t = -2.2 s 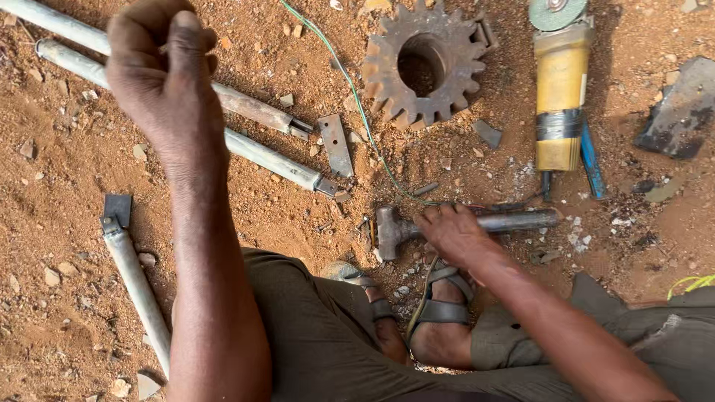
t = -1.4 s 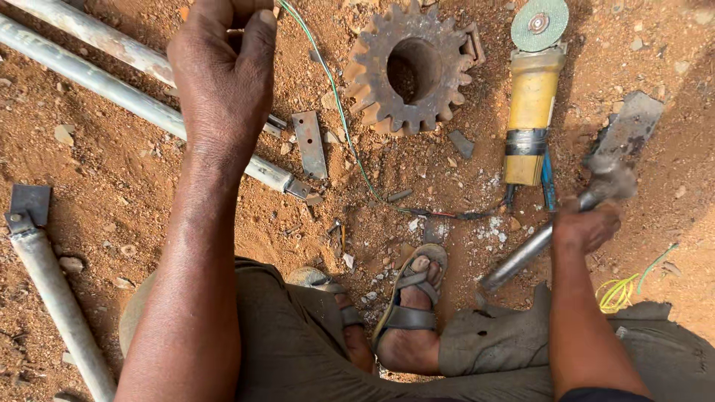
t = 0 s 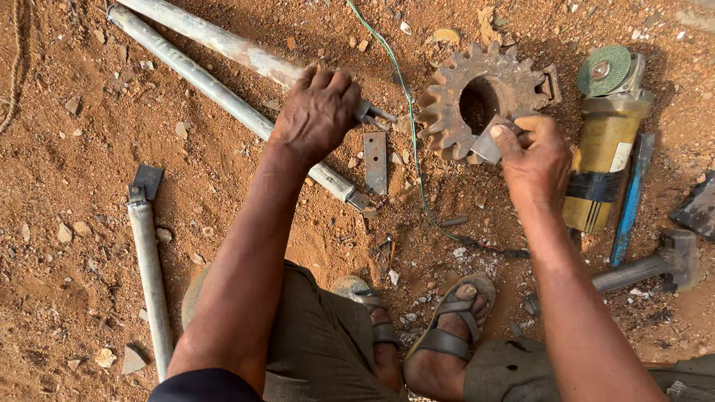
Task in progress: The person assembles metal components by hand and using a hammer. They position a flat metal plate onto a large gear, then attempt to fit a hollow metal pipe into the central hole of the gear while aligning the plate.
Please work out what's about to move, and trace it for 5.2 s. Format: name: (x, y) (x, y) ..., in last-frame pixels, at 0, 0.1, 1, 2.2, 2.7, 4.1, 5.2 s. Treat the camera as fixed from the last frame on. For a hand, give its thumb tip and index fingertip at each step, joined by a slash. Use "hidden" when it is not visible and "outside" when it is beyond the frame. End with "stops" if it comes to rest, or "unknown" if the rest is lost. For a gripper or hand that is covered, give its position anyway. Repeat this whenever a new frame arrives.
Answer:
rust-stained metal pipe: (235, 48) (244, 42) (323, 68) (333, 87) stops
bent metal bracket plate: (492, 142) (492, 138) (508, 154) (508, 154) (508, 154) (508, 154) (506, 148)
small bolt: hidden hidden (435, 233) (544, 283) (511, 259) (497, 229) hidden
left hand: (355, 115)/(349, 92) (373, 107)/(364, 74) (465, 121)/(465, 87) (529, 250)/(503, 295) (507, 243)/(503, 261) (486, 219)/(482, 251) (482, 167)/(466, 172)
right hand: (498, 133)/(520, 123) (497, 135)/(524, 122) (444, 248)/(452, 233) (548, 292)/(572, 281) (531, 273)/(514, 257) (519, 244)/(507, 225) (485, 165)/(533, 139)

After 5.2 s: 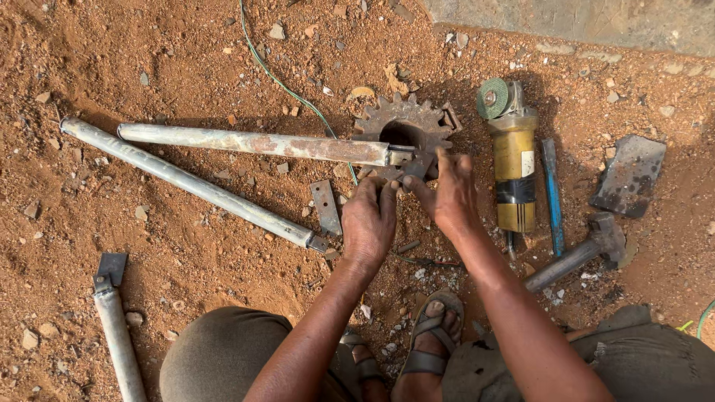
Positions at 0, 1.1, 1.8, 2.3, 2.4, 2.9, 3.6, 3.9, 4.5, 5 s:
rust-stained metal pipe: (263, 143) (253, 143) (256, 140) (257, 138) (257, 138) (253, 138) (253, 136) (251, 137) (249, 155) (244, 155)
bent metal bracket plate: (419, 165) (417, 158) (418, 160) (411, 155) (409, 155) (409, 154) (404, 148) (403, 149) (389, 191) (393, 192)
small bolt: hidden hidden hidden hidden hidden hidden (398, 159) (396, 165) (393, 175) (390, 183)
left hand: (393, 185)/(386, 191) (402, 174)/(391, 168) (394, 172)/(385, 176) (400, 168)/(388, 170) (400, 170)/(389, 168) (409, 168)/(392, 166) (390, 157)/(384, 166) (401, 161)/(385, 169) (388, 194)/(398, 191) (368, 177)/(390, 187)
right hand: (408, 182)/(441, 153) (427, 151)/(429, 138) (424, 156)/(427, 144) (413, 149)/(417, 136) (413, 150)/(417, 136) (418, 145)/(419, 133) (411, 145)/(405, 134) (412, 146)/(404, 137) (400, 180)/(399, 175) (406, 183)/(408, 176)

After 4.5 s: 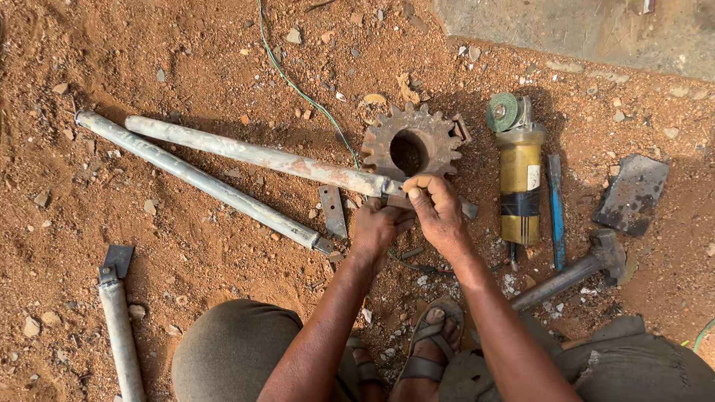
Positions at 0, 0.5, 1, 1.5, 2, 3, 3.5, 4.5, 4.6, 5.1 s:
rust-stained metal pipe: (264, 156) (259, 156) (244, 189) (237, 188) (243, 184) (241, 179) (230, 180) (247, 164) (240, 166) (230, 167)
bent metal bracket plate: (400, 199) (403, 199) (391, 264) (386, 276) (394, 273) (391, 266) (376, 254) (392, 230) (396, 239) (388, 245)
small bolt: (402, 183) (399, 190) (375, 248) (380, 256) (389, 255) hidden hidden (395, 209) (392, 214) (389, 215)
left hand: (397, 202)/(406, 199) (378, 184)/(398, 195) (358, 224)/(382, 233) (361, 237)/(378, 249) (367, 239)/(386, 245) (374, 235)/(386, 239) (360, 225)/(374, 228) (376, 208)/(388, 205) (369, 210)/(385, 209) (364, 212)/(380, 213)
right hand: (411, 189)/(409, 183) (415, 192)/(416, 185) (397, 265)/(399, 251) (391, 282)/(392, 262) (391, 281)/(394, 254) (389, 246)/(388, 234) (376, 241)/(374, 225) (394, 247)/(408, 201) (407, 253)/(421, 207) (386, 233)/(399, 194)

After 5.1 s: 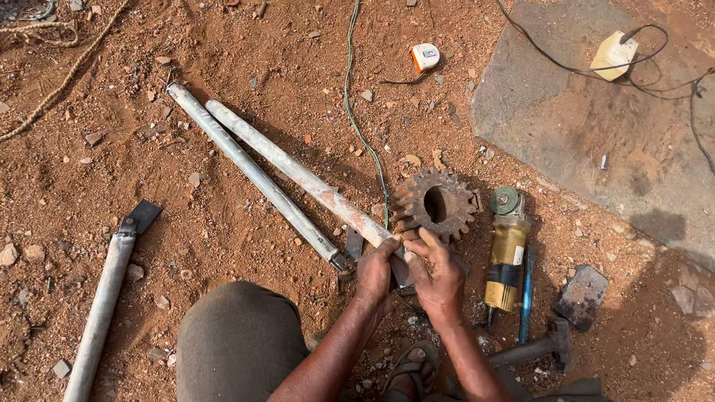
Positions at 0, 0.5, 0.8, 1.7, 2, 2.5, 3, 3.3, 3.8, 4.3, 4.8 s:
left hand: (392, 242)/(401, 249) (394, 240)/(402, 248) (394, 239)/(402, 248) (396, 241)/(401, 248) (394, 240)/(400, 250) (394, 237)/(392, 242) (392, 242)/(399, 245) (392, 239)/(395, 240) (397, 239)/(399, 239) (400, 241)/(404, 238) (401, 239)/(402, 232)
right hand: (410, 261)/(426, 234) (417, 265)/(438, 238) (427, 267)/(442, 245) (408, 255)/(416, 246) (409, 255)/(415, 242) (413, 253)/(419, 252) (410, 256)/(432, 265) (410, 251)/(423, 254) (414, 252)/(424, 254) (414, 251)/(422, 250) (414, 252)/(422, 245)

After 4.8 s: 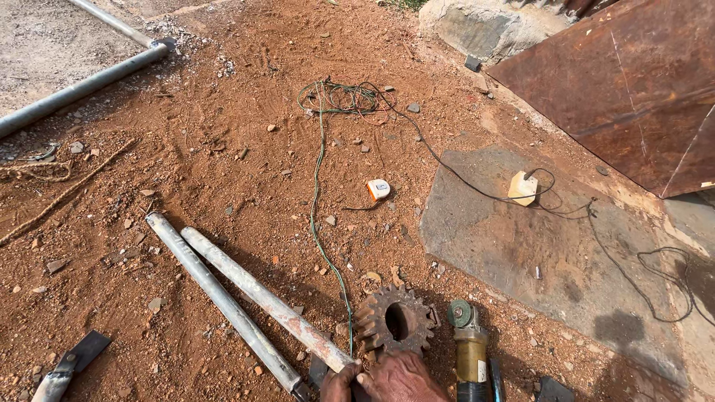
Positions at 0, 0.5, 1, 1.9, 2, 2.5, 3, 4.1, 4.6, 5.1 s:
rust-stained metal pipe: (268, 299) (264, 295) (271, 300) (271, 295) (269, 295) (271, 298) (272, 300) (258, 306) (246, 332) (274, 312)
metal plate with two holes: (317, 367) (317, 367) (317, 367) (317, 367) (317, 367) (317, 367) (317, 367) (317, 367) (317, 367) (331, 359)
left hand: (360, 368)/(360, 361) (348, 354)/(347, 359) (358, 358)/(362, 357) (361, 365)/(360, 357) (361, 366)/(360, 356) (368, 370)/(367, 363) (365, 368)/(367, 361) (358, 381)/(356, 384) outside outside
right hand: (374, 378)/(381, 371) (372, 381)/(374, 357) (420, 366)/(394, 334) (383, 371)/(382, 362) (384, 372)/(382, 363) (384, 372)/(382, 363) (385, 380)/(381, 370) (375, 401)/(378, 400) (361, 387)/(372, 398) (328, 382)/(340, 375)

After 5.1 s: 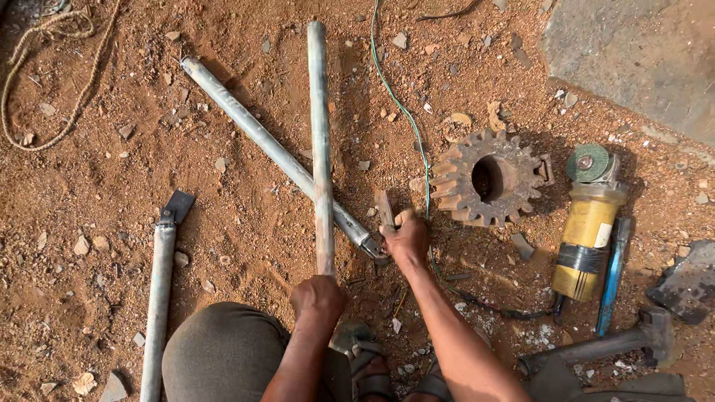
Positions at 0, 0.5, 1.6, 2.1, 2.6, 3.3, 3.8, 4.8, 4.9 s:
steel hammer: (609, 345) (609, 345) (613, 346) outside (491, 216) (507, 265) (497, 310) stops
rust-stained metal pipe: (322, 156) (312, 185) stops
metal plate with two holes: (385, 210) (442, 224) (483, 181) (471, 183) (440, 184) (458, 192) (515, 321) (491, 304) (485, 298)
left hand: (337, 284)/(324, 288) (426, 247)/(429, 241) (452, 211)/(440, 178) (440, 202)/(439, 171) (437, 205)/(435, 174) (427, 198)/(429, 190) (467, 279)/(477, 279) (461, 288)/(459, 277) (457, 284)/(454, 270)
right hand: (385, 227)/(399, 220) (465, 259)/(465, 250) (624, 363)/(630, 379) outside (490, 248)/(516, 213) (494, 260)/(522, 255) (562, 302)/(530, 275) (495, 281)/(493, 261) (490, 277)/(491, 258)

